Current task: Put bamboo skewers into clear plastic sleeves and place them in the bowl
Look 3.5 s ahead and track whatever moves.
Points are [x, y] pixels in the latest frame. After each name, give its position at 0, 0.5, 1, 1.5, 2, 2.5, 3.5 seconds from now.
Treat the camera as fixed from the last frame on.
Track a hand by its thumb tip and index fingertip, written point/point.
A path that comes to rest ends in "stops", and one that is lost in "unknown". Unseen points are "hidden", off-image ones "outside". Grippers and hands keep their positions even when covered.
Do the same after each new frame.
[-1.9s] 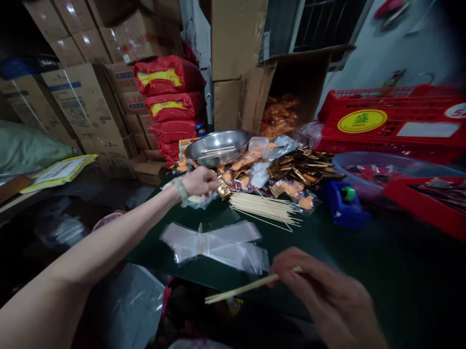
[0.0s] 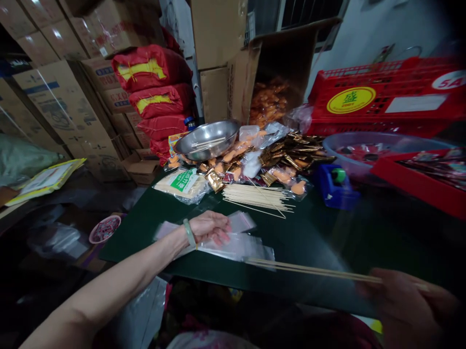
small bunch of bamboo skewers: hidden [291, 247] [299, 252] [295, 244] [333, 256] [306, 259] [313, 264]
left hand: [235, 221]/[234, 225] [223, 241]/[239, 240] [227, 243]/[230, 244] [233, 236]/[232, 244] [233, 242]/[230, 245] [235, 245]/[241, 241] [232, 248]/[248, 250]

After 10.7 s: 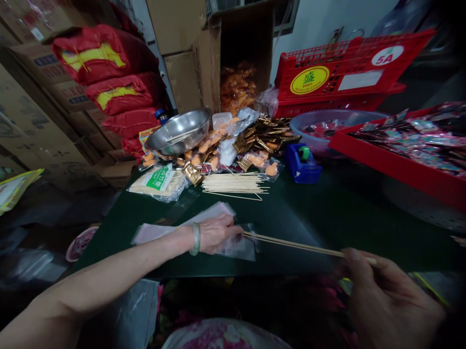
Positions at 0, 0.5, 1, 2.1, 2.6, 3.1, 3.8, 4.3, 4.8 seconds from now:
small bunch of bamboo skewers: [306, 247] [316, 250] hidden [226, 230] [268, 223] [216, 214] [200, 230] [207, 237] [237, 247]
clear plastic sleeve: [222, 238] [220, 238] [218, 237] [222, 234] [266, 225] [215, 216] [200, 230] [207, 237] [237, 247]
left hand: [223, 244]/[238, 235] [234, 240]/[236, 239] [234, 232]/[232, 236] [249, 230]/[253, 221] [250, 212]/[252, 185] [229, 174]/[227, 195] [218, 170]/[220, 189] [228, 182]/[233, 191] [241, 196]/[238, 183]
right hand: [345, 251]/[346, 256] [360, 254]/[358, 260] unknown

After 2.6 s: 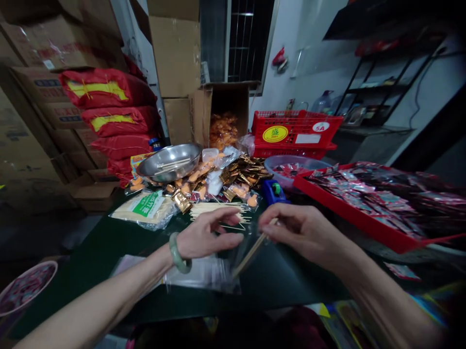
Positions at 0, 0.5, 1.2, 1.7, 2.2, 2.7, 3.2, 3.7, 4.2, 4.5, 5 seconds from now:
small bunch of bamboo skewers: [253, 251] [211, 244] [196, 259] [203, 265] [228, 274] [211, 277] [206, 283] [213, 278] [206, 285] [220, 287] [225, 290]
clear plastic sleeve: [251, 253] [210, 246] [196, 259] [203, 265] [228, 274] [211, 277] [206, 283] [213, 278] [206, 285] [220, 287] [225, 290]
left hand: [238, 242]/[239, 218] [223, 209]/[219, 226] [214, 205]/[213, 221] [222, 215]/[224, 222] [232, 227]/[228, 216] [227, 223]/[230, 228] [228, 236]/[231, 243] [227, 217]/[227, 222] [217, 231]/[218, 228] [215, 234]/[217, 239] [214, 235]/[223, 239]
right hand: [265, 227]/[267, 231] [227, 198]/[230, 195] [229, 209]/[221, 196] [238, 202]/[239, 216] [234, 204]/[236, 220] [231, 223]/[222, 224] [287, 220]/[284, 226] [270, 290]/[262, 263] [220, 250]/[221, 245] [230, 238]/[225, 235] [236, 224]/[223, 230]

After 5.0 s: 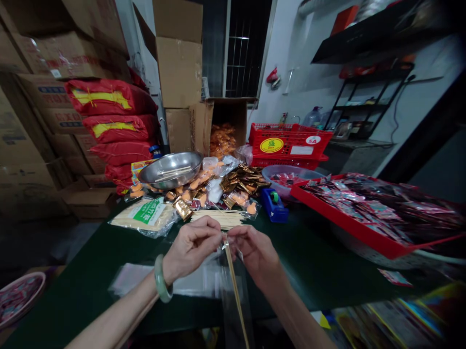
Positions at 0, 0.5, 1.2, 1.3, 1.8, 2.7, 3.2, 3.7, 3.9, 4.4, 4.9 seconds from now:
small bunch of bamboo skewers: [236, 293] [212, 287] [166, 151] [171, 166] [176, 176] stops
clear plastic sleeve: [236, 293] [212, 287] [166, 151] [171, 166] [176, 176] stops
small bunch of bamboo skewers: hidden hidden hidden hidden [225, 227] [231, 213] [262, 233] [254, 264] [227, 304] [261, 273] [250, 332]
banded stack of clear plastic sleeves: [175, 281] [175, 281] [175, 281] [175, 281] [175, 281] [175, 281] [175, 281] [180, 278] [178, 280] [183, 279] [186, 281]
left hand: [224, 240]/[232, 244] [206, 229]/[206, 218] [165, 158]/[169, 158] [169, 163]/[173, 157] [180, 208]/[184, 202] [239, 221]/[234, 232] [226, 234]/[225, 231] [158, 304]/[161, 283] [177, 286]/[175, 278] [203, 248]/[205, 249] [204, 267]/[204, 267]
right hand: [243, 230]/[231, 236] [225, 244]/[223, 226] [240, 262]/[237, 253] [238, 267]/[234, 260] [237, 237]/[237, 237] [238, 230]/[237, 231] [258, 229]/[260, 232] [252, 264]/[251, 269] [229, 302]/[223, 310] [259, 271]/[256, 270] [241, 333]/outside

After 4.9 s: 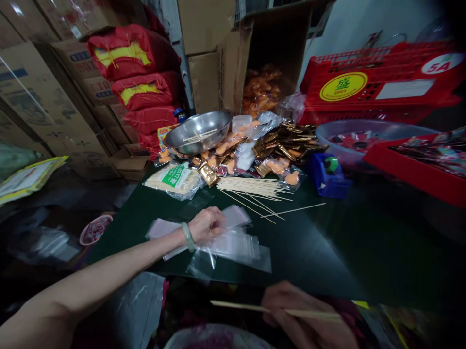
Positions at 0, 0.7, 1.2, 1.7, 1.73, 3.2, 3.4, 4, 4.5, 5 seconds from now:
small bunch of bamboo skewers: [277, 310] [291, 263] [323, 286] [284, 244] [287, 244] [280, 217] [273, 213] [251, 206] [225, 218] [292, 203]
clear plastic sleeve: hidden hidden hidden [208, 233] [208, 233] [209, 229] [208, 229] [203, 231] [201, 235] [278, 219]
left hand: [227, 231]/[227, 232] [195, 217]/[200, 215] [224, 222]/[225, 228] [221, 217]/[228, 221] [219, 219]/[227, 222] [222, 219]/[222, 225] [220, 218]/[218, 223] [213, 222]/[214, 227] [222, 223]/[225, 223] [226, 231]/[226, 197]
right hand: [265, 307]/[257, 324] [284, 263]/[277, 259] [313, 283]/[303, 286] [284, 243]/[275, 242] [286, 242]/[277, 241] [286, 214]/[278, 216] [281, 209]/[274, 211] [251, 202]/[250, 207] [226, 216]/[226, 215] [293, 190]/[306, 176]

